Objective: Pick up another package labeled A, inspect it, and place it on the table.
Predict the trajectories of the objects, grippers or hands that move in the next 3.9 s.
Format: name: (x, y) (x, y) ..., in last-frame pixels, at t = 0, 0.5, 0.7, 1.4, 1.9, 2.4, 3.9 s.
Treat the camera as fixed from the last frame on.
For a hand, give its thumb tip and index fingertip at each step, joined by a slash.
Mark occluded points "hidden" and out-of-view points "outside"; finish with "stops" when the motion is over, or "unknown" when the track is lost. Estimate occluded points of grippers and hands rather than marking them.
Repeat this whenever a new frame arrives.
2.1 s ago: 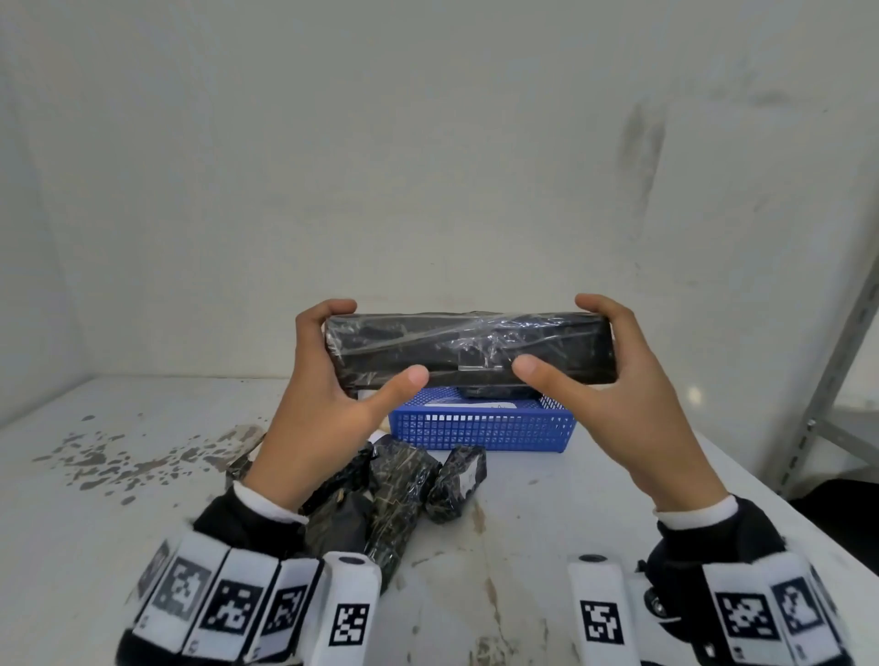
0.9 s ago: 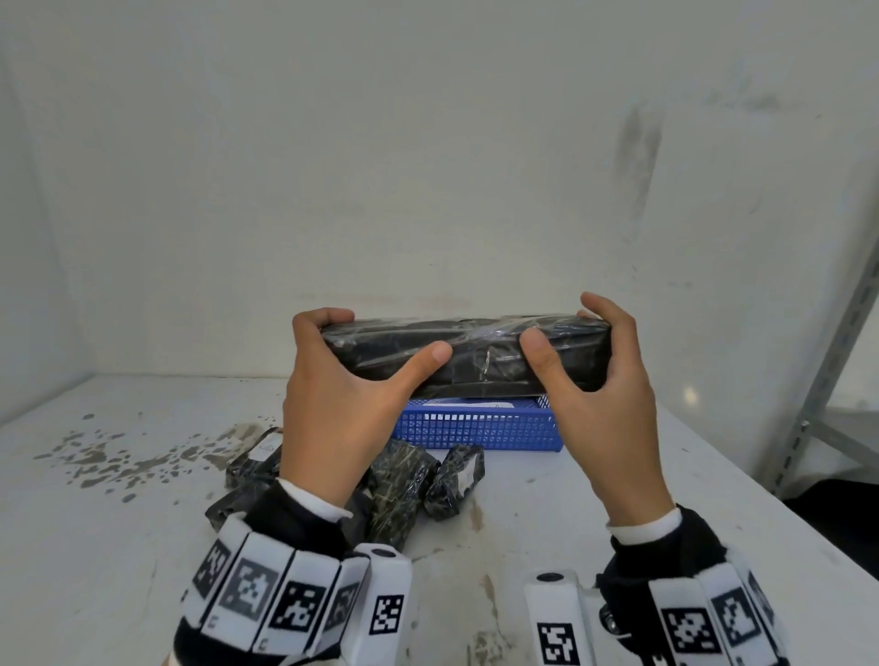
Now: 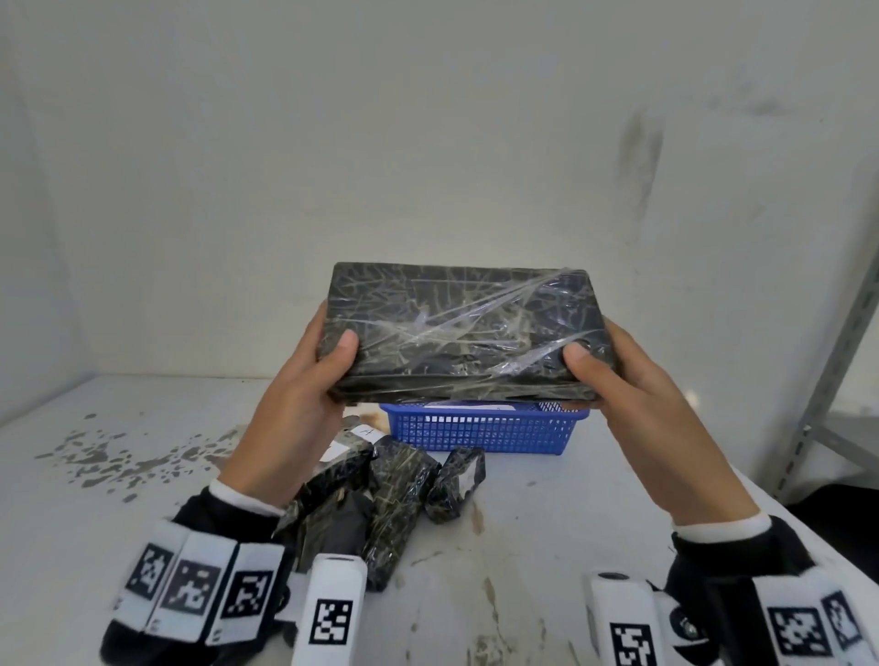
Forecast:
black plastic-wrapped box labeled A: (467, 334) (470, 322) (467, 322) (471, 319) (482, 324) (492, 340) (480, 362)
left hand: (354, 338)/(362, 294) (405, 353)/(364, 280) (433, 355)/(359, 276) (461, 357)/(353, 273) (422, 331)/(359, 281) (383, 310)/(358, 298) (481, 374)/(361, 289)
right hand: (568, 346)/(562, 305) (559, 359)/(578, 295) (533, 367)/(577, 296) (504, 357)/(582, 278) (547, 334)/(588, 288) (591, 328)/(613, 273) (501, 374)/(630, 278)

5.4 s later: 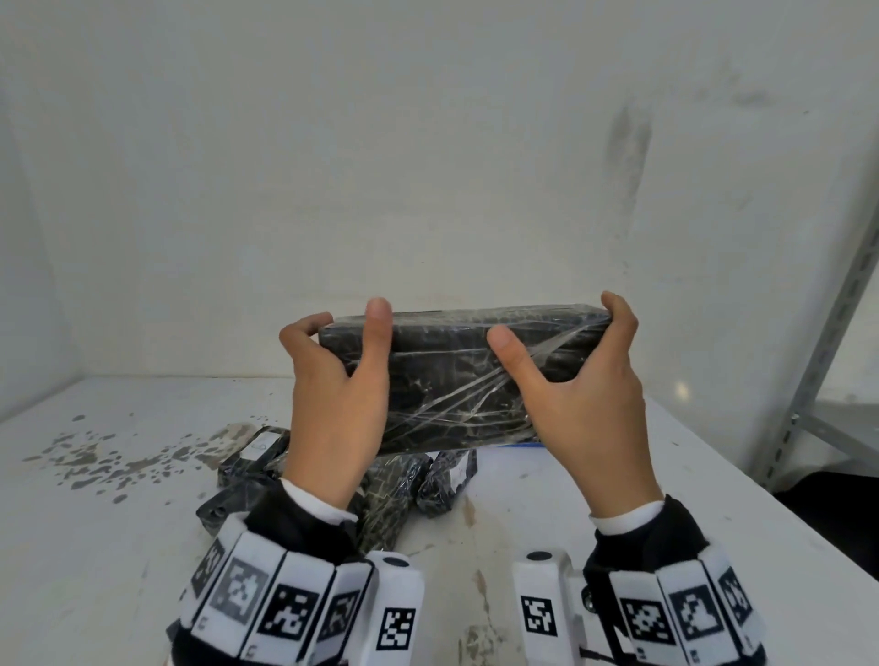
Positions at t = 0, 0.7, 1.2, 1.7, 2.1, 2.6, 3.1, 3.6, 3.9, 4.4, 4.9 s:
black plastic-wrapped box labeled A: (463, 376) (475, 333) (463, 340) (467, 335) (468, 339) (472, 347) (470, 323) (465, 297) (463, 295) (464, 304) (463, 319)
left hand: (379, 304)/(341, 302) (360, 319)/(352, 289) (327, 304)/(348, 291) (433, 357)/(353, 286) (437, 367)/(351, 292) (447, 356)/(350, 309) (347, 293)/(340, 283) (360, 322)/(333, 247) (348, 313)/(331, 249) (435, 352)/(333, 279) (429, 337)/(330, 250)
right hand: (496, 336)/(604, 282) (568, 319)/(601, 269) (582, 323)/(584, 310) (529, 352)/(583, 290) (491, 368)/(589, 279) (499, 354)/(591, 290) (549, 325)/(592, 290) (558, 336)/(556, 305) (549, 331)/(562, 292) (510, 348)/(585, 269) (514, 336)/(586, 265)

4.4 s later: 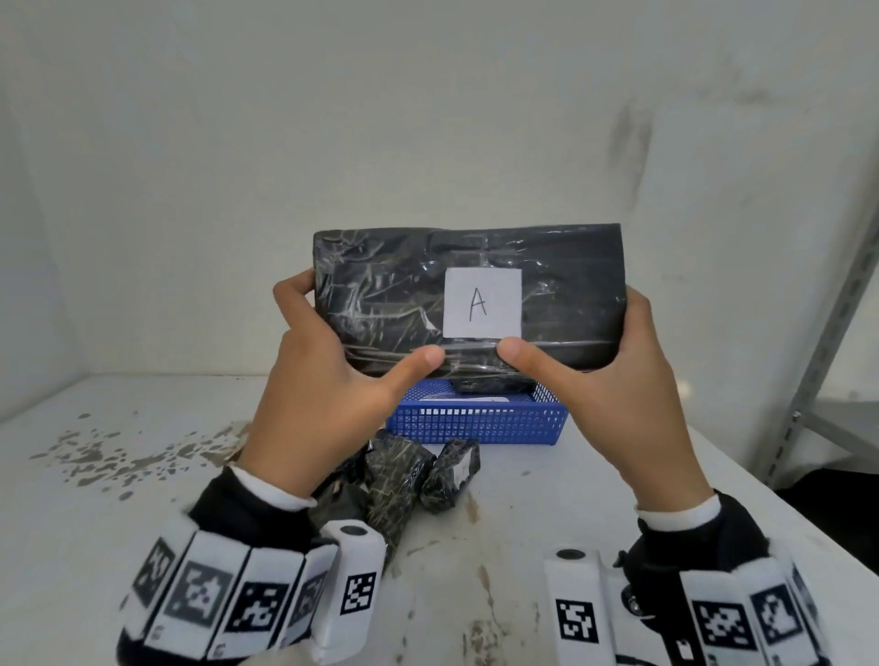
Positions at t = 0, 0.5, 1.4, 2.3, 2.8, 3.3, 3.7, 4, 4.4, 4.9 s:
black plastic-wrapped box labeled A: (470, 301) (469, 316) (461, 325) (453, 349) (460, 352) (456, 354) (464, 363) (475, 354) (465, 352) (459, 354)
left hand: (441, 348)/(339, 276) (434, 334)/(337, 248) (391, 300)/(331, 258) (421, 322)/(321, 272) (457, 346)/(328, 271) (438, 321)/(321, 278) (371, 282)/(331, 289) (353, 308)/(356, 298) (340, 319)/(339, 298) (419, 340)/(333, 281)
right hand: (515, 345)/(589, 267) (520, 333)/(590, 262) (563, 293)/(577, 269) (509, 322)/(578, 255) (487, 353)/(580, 268) (494, 327)/(579, 277) (544, 315)/(590, 275) (591, 294)/(591, 272) (577, 308)/(570, 281) (530, 337)/(555, 301)

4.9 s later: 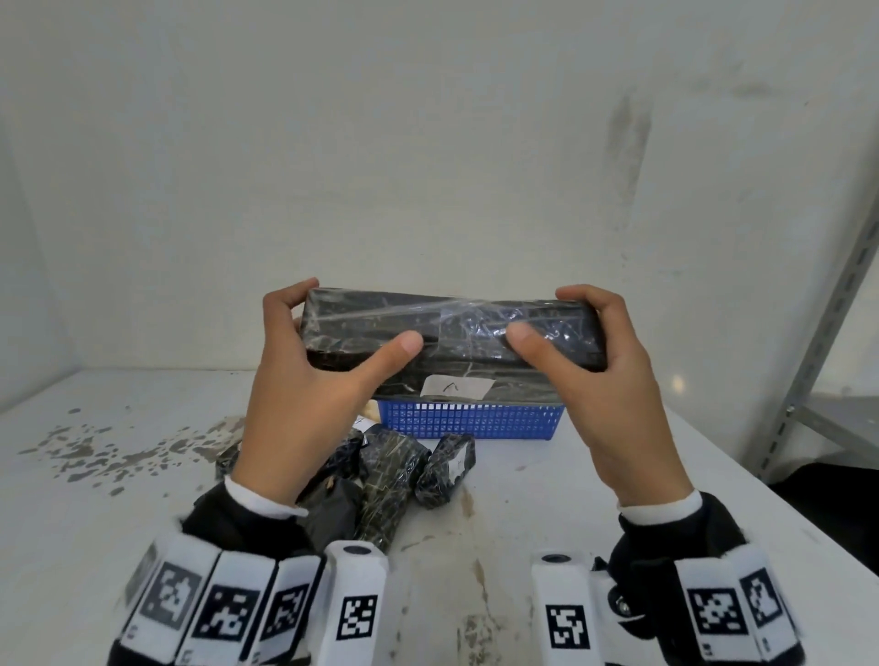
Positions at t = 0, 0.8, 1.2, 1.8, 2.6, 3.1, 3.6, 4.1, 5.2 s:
black plastic-wrapped box labeled A: (453, 347) (462, 344) (441, 351) (454, 330) (471, 314) (460, 319) (453, 335) (458, 304) (444, 304)
left hand: (412, 333)/(325, 272) (429, 350)/(375, 232) (415, 343)/(371, 273) (429, 315)/(406, 257) (447, 323)/(423, 254) (415, 302)/(412, 275) (435, 295)/(396, 289) (404, 337)/(432, 333) (410, 329)/(401, 293)
right hand: (525, 330)/(551, 294) (559, 341)/(561, 334) (531, 340)/(527, 340) (493, 322)/(487, 296) (494, 336)/(511, 293) (505, 301)/(505, 297) (477, 327)/(498, 294) (504, 356)/(516, 284) (484, 329)/(476, 301)

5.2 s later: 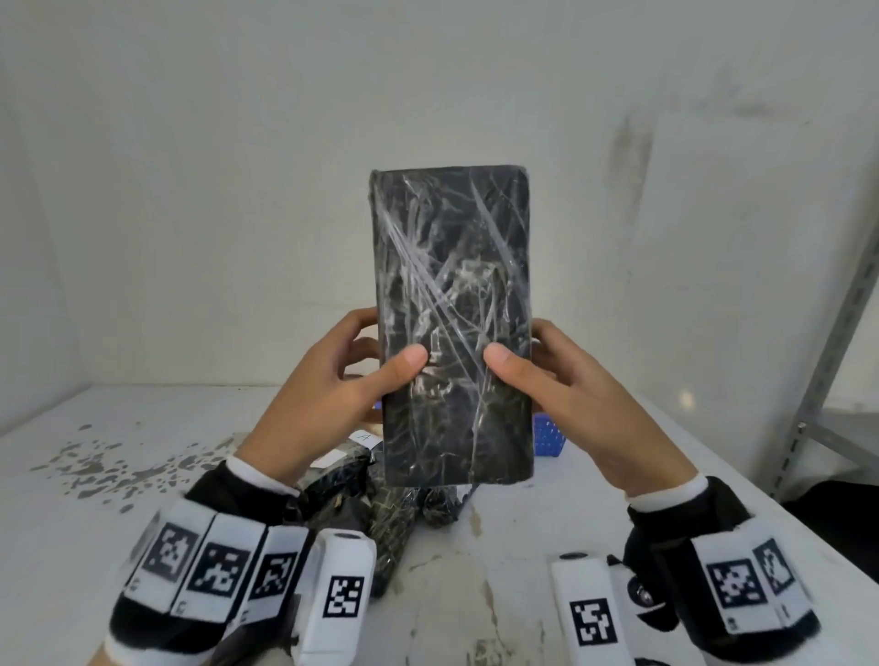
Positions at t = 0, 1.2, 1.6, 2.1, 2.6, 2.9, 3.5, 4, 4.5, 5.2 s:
black plastic-wrapped box labeled A: (453, 325) (468, 378) (468, 377) (457, 337) (464, 348) (464, 336) (465, 296) (459, 303) (463, 326) (473, 352)
left hand: (421, 351)/(411, 314) (458, 347)/(436, 301) (465, 329)/(442, 299) (437, 334)/(439, 297) (439, 330)/(423, 313) (416, 316)/(435, 338) (444, 380)/(410, 300) (443, 335)/(414, 301) (456, 347)/(419, 308) (461, 344)/(435, 313)
right hand: (494, 351)/(485, 321) (498, 350)/(502, 316) (498, 341)/(508, 291) (494, 343)/(501, 303) (492, 342)/(500, 315) (491, 376)/(508, 332) (488, 381)/(510, 308) (497, 362)/(494, 320) (488, 363)/(495, 321) (500, 343)/(497, 316)

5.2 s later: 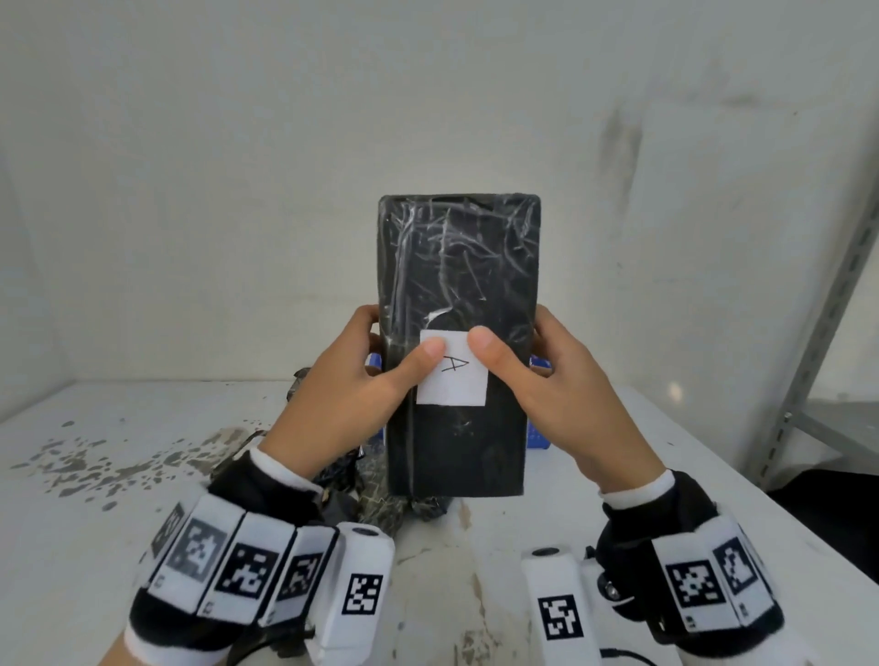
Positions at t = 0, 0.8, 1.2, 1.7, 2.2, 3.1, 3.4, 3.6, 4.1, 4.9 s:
black plastic-wrapped box labeled A: (457, 343) (446, 377) (450, 386) (435, 366) (436, 350) (398, 297) (417, 296) (417, 306) (421, 314) (430, 336)
left hand: (443, 335)/(419, 304) (423, 314)/(413, 303) (427, 313)/(416, 307) (421, 288)/(419, 281) (409, 312)/(412, 300) (334, 293)/(316, 297) (332, 315)/(303, 290) (365, 346)/(322, 308) (395, 365)/(296, 259) (363, 325)/(294, 284)
right hand: (483, 333)/(482, 307) (482, 316)/(477, 299) (472, 308)/(477, 298) (461, 330)/(470, 296) (456, 335)/(460, 309) (505, 333)/(564, 281) (496, 350)/(515, 299) (502, 340)/(514, 283) (471, 365)/(526, 274) (514, 312)/(556, 249)

